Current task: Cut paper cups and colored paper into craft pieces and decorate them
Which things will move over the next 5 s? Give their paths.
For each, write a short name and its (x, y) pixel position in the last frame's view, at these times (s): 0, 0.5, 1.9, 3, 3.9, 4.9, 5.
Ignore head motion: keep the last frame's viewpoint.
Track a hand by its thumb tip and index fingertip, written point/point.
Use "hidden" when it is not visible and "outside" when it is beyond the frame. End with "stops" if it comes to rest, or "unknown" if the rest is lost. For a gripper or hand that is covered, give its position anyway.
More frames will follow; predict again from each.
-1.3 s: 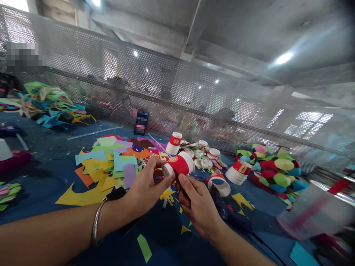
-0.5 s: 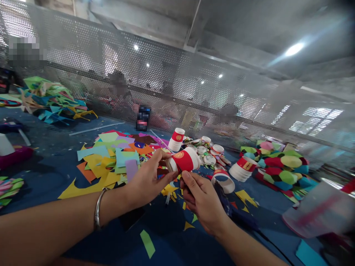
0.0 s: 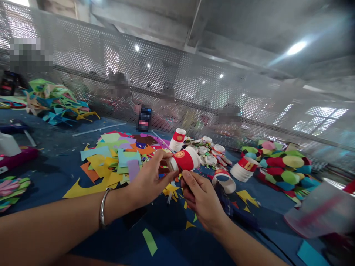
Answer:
red and white paper cup: (184, 160) (185, 162) (187, 161) (188, 161) (190, 160) stops
left hand: (178, 172)/(175, 160) (179, 175)/(177, 163) (180, 174)/(178, 160) (181, 169)/(182, 154) (182, 170)/(182, 153) (182, 178)/(180, 161) (184, 178)/(181, 159)

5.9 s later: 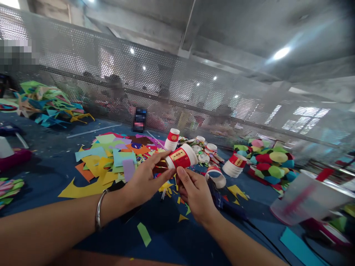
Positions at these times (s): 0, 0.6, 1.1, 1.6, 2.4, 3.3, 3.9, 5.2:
small metal snips: hidden hidden (177, 179) (176, 177) (176, 174) (176, 169) stops
left hand: (175, 170)/(173, 152) (174, 170)/(174, 152) (174, 172)/(172, 153) (173, 162)/(173, 155) (174, 162)/(172, 153) (172, 163)/(167, 152) (173, 166)/(169, 158) (171, 164)/(167, 153)

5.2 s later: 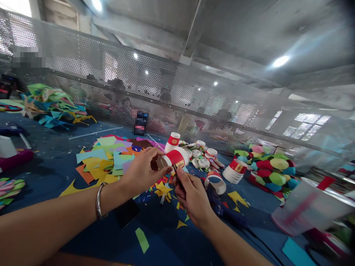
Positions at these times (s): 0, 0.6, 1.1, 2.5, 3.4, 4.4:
left hand: (171, 168)/(167, 157) (175, 174)/(168, 158) (175, 170)/(168, 162) (172, 169)/(168, 163) stops

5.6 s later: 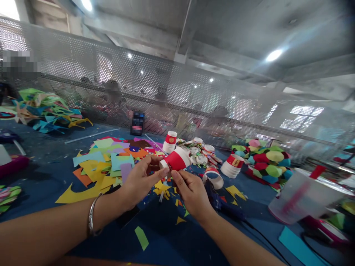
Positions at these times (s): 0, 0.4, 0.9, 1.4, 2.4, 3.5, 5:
red and white paper cup: (176, 160) (177, 160) (175, 166) (171, 182) (173, 188) (204, 155) hidden
small metal snips: hidden hidden hidden hidden (184, 173) (220, 151) hidden
round white paper cup base: hidden hidden (164, 168) (164, 169) (149, 159) (152, 162) (159, 172)
left hand: (169, 168)/(166, 163) (170, 170)/(167, 162) (170, 171)/(166, 163) (171, 173)/(165, 165) (150, 154)/(152, 152) (153, 155)/(154, 153) (160, 162)/(164, 162)
right hand: (173, 172)/(178, 188) (173, 172)/(180, 189) (173, 173)/(180, 189) (173, 173)/(180, 189) (169, 182)/(184, 180) (213, 153)/(213, 152) unknown

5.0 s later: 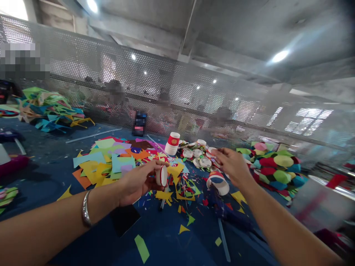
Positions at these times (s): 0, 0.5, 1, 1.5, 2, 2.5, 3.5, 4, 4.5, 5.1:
small metal snips: hidden (184, 167) (183, 173) (187, 170) (185, 168) (185, 171) (185, 176) (188, 175) (188, 176) (184, 182)
round white paper cup base: (162, 176) (166, 175) (171, 180) (175, 177) (178, 176) (177, 176) (178, 177) (177, 176) (178, 177) (173, 176)
left hand: (163, 165)/(167, 166) (171, 182)/(172, 166) (174, 190)/(175, 171) (165, 172)/(165, 165) (166, 175)/(160, 172) (170, 185)/(164, 180) (171, 184)/(166, 176) (161, 170)/(163, 169) (165, 175)/(162, 175) (176, 182)/(178, 168)

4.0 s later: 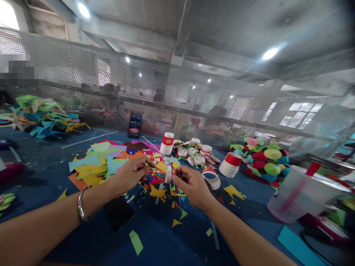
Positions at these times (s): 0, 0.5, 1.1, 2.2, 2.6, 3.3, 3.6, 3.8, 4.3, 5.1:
small metal snips: (178, 172) (178, 173) (173, 178) (169, 179) stops
round white paper cup base: (168, 174) (169, 175) (164, 174) (157, 170) stops
left hand: (153, 169)/(156, 168) (157, 174)/(154, 174) (166, 179)/(169, 166) (160, 179)/(164, 162) (159, 182)/(166, 163) (160, 184)/(166, 166) (158, 182)/(165, 165) (157, 183)/(167, 166) stops
right hand: (172, 176)/(176, 182) (172, 176)/(176, 182) (168, 181)/(170, 185) (165, 181)/(170, 188) (165, 183)/(172, 193) (164, 185)/(170, 195) (166, 182)/(172, 193) stops

